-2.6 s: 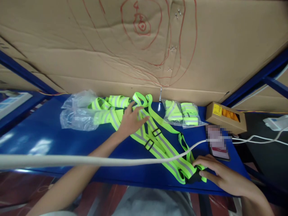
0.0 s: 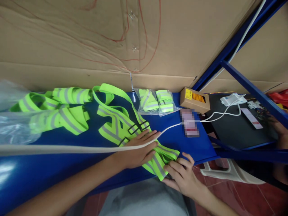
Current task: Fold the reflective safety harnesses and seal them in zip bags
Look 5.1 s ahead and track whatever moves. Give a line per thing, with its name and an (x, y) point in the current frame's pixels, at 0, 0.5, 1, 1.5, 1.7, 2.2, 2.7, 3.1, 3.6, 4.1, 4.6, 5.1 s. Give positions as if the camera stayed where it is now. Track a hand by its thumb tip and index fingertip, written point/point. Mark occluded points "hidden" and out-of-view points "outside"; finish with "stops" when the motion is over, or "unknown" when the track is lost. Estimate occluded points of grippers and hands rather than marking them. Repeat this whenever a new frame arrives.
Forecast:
neon green reflective safety harness: (135, 131) (134, 134) (136, 134) (137, 133) (137, 133) (134, 132) (134, 133) (140, 137) (139, 132) (141, 136) (142, 136) (146, 139)
left hand: (154, 152)/(159, 144) (154, 156)/(150, 151) (156, 155)/(151, 150) (155, 151)/(150, 146) (155, 152)/(150, 147) (154, 152)/(151, 150) (154, 148)/(150, 148) (153, 151)/(155, 145) (154, 155)/(162, 142) (151, 145)/(158, 137) stops
right hand: (163, 177)/(164, 169) (162, 181)/(157, 182) (158, 187)/(158, 181) (159, 180)/(150, 174) (160, 183)/(152, 177) (145, 180)/(149, 164) (153, 178)/(144, 171) (155, 187)/(149, 182) (146, 170)/(145, 165) (150, 176)/(146, 158) (150, 181)/(146, 159) (146, 161)/(153, 157)

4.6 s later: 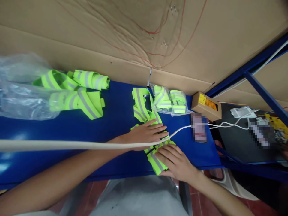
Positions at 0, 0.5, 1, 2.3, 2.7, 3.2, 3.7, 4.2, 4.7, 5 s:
neon green reflective safety harness: (153, 132) (156, 136) (154, 136) (154, 132) (154, 136) (153, 143) (154, 140) (156, 137) stops
left hand: (159, 141)/(168, 135) (159, 143)/(166, 135) (159, 143)/(167, 135) (153, 143)/(167, 130) (156, 139)/(165, 133) (155, 134)/(162, 130) (156, 134)/(163, 131) (148, 163)/(156, 154) (150, 159)/(156, 155) (151, 155)/(155, 157)
right hand: (157, 177)/(155, 155) (155, 158)/(162, 155) (153, 169)/(154, 155) (159, 146)/(152, 139) (149, 161)/(153, 140) (151, 171)/(149, 147) (156, 159)/(150, 146) (154, 157)/(151, 140) (155, 155)/(154, 142) (152, 171)/(153, 146)

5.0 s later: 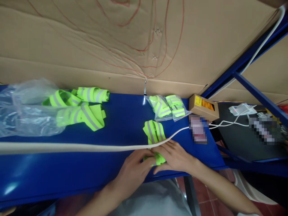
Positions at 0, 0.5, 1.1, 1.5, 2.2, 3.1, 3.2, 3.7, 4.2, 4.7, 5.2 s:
neon green reflective safety harness: (155, 141) (159, 148) (161, 146) (160, 149) (156, 152) (160, 146) (164, 150) (161, 159) (156, 152) (150, 150) (151, 146)
clear plastic zip bag: (36, 121) (36, 121) (36, 121) (36, 121) (36, 121) (89, 118) (94, 117) (133, 138) (136, 137) (129, 139) (129, 137)
left hand: (152, 160)/(155, 162) (155, 147)/(157, 145) (155, 157)/(163, 150) (160, 158)/(166, 147) (158, 159)/(147, 141) unknown
right hand: (153, 176)/(153, 151) (152, 147)/(156, 141) (162, 130)/(159, 129) (158, 162)/(153, 141) (160, 158)/(149, 142) (160, 156)/(155, 139) (162, 161)/(157, 143) (169, 165)/(155, 152) (163, 158)/(151, 146) (157, 153)/(150, 139) (156, 147)/(151, 140)

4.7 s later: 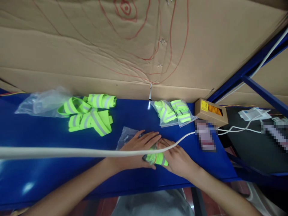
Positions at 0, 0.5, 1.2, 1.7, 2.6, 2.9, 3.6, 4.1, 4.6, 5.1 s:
neon green reflective safety harness: (156, 157) (157, 153) (159, 143) (158, 140) (156, 151) (160, 155) (152, 143) (152, 151) (146, 162) (140, 170)
clear plastic zip bag: (135, 145) (135, 143) (139, 143) (146, 143) (142, 161) (148, 163) (147, 158) (145, 162) (140, 168) (138, 167)
left hand: (155, 173)/(162, 138) (157, 164)/(162, 141) (155, 155)/(155, 139) (156, 149)/(161, 130) (165, 144)/(163, 128) (174, 146)/(170, 125) (155, 135)/(152, 122) (157, 139)/(155, 128) (158, 137)/(157, 130) (156, 135)/(158, 130)
right hand: (163, 160)/(156, 146) (162, 154)/(157, 146) (161, 147)/(160, 138) (161, 139)/(157, 130) (164, 129)/(163, 128) (169, 125)/(165, 128) (163, 146)/(162, 139) (161, 150)/(159, 136) (161, 156)/(156, 136) (160, 157)/(154, 133)

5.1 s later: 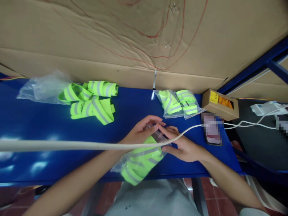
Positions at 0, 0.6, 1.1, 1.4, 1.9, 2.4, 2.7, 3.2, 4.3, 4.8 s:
neon green reflective safety harness: (142, 160) (161, 162) (160, 157) (161, 155) (158, 150) (159, 149) (160, 149) (160, 150) (161, 153) (164, 152)
clear plastic zip bag: (140, 158) (160, 158) (160, 153) (160, 152) (158, 147) (159, 145) (159, 146) (160, 147) (160, 151) (162, 150)
left hand: (160, 126)/(161, 121) (165, 139)/(163, 124) (158, 135)/(161, 118) (160, 131)/(156, 129) (156, 125)/(152, 127) (155, 124)/(153, 126) (156, 125)/(153, 126) (156, 125)/(153, 127) (158, 128)/(155, 130) (156, 127)/(156, 125)
right hand: (163, 148)/(158, 124) (168, 141)/(163, 124) (176, 138)/(173, 131) (173, 132)/(173, 130) (176, 128)/(176, 128) (173, 127)/(175, 129) (171, 127)/(174, 129) (170, 127)/(173, 129) (167, 130)/(167, 130) (168, 127)/(169, 130)

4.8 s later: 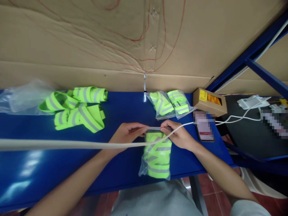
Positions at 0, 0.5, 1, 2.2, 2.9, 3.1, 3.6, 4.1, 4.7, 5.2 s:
neon green reflective safety harness: (158, 155) (158, 157) (161, 162) (158, 168) (151, 156) (150, 152) (125, 126) (132, 115) (137, 111) (131, 96)
clear plastic zip bag: (156, 153) (156, 155) (158, 159) (156, 166) (149, 153) (149, 149) (127, 123) (129, 118) (139, 112) (130, 98)
left hand: (148, 130)/(149, 128) (150, 130)/(150, 132) (152, 135)/(153, 136) (155, 138)/(154, 139) (145, 128)/(144, 128) (143, 125)/(142, 125) (113, 106)/(109, 105) (121, 139)/(111, 149) (138, 126)/(138, 116) (131, 107)/(124, 102)
right hand: (161, 129)/(162, 132) (160, 133)/(160, 135) (161, 133)/(160, 136) (157, 140)/(157, 140) (160, 132)/(160, 133) (162, 128)/(165, 132) (160, 135)/(157, 137) (154, 142)/(152, 144) (163, 126)/(161, 127) (162, 128)/(160, 129)

